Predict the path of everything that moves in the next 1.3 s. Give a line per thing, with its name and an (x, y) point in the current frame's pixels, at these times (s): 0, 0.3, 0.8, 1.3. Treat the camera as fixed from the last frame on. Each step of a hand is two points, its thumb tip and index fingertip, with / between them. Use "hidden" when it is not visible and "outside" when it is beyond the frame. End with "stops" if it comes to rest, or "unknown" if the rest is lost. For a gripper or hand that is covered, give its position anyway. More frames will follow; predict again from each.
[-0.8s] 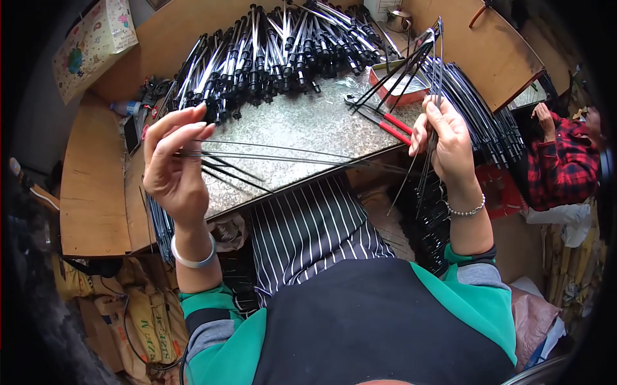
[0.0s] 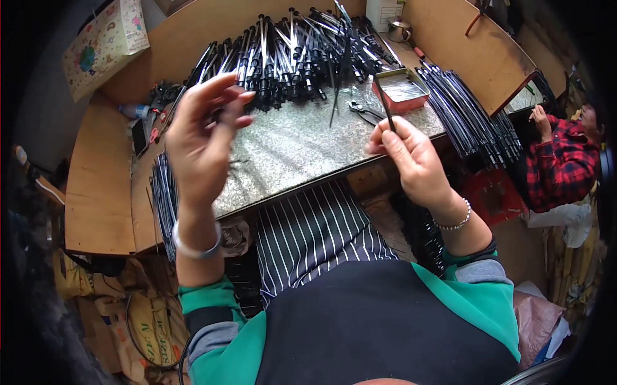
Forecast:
partly assembled black umbrella frame: (355, 65) (314, 103) (320, 94) (344, 79)
bunch of thin black umbrella ribs: (249, 144) (291, 140) (283, 141) (204, 166)
left hand: (237, 101)/(235, 74) (282, 85)/(251, 50) (274, 92)/(256, 69) (189, 104)/(180, 89)
right hand: (386, 129)/(374, 130) (359, 172)/(343, 173) (365, 159)/(347, 162) (392, 136)/(375, 135)

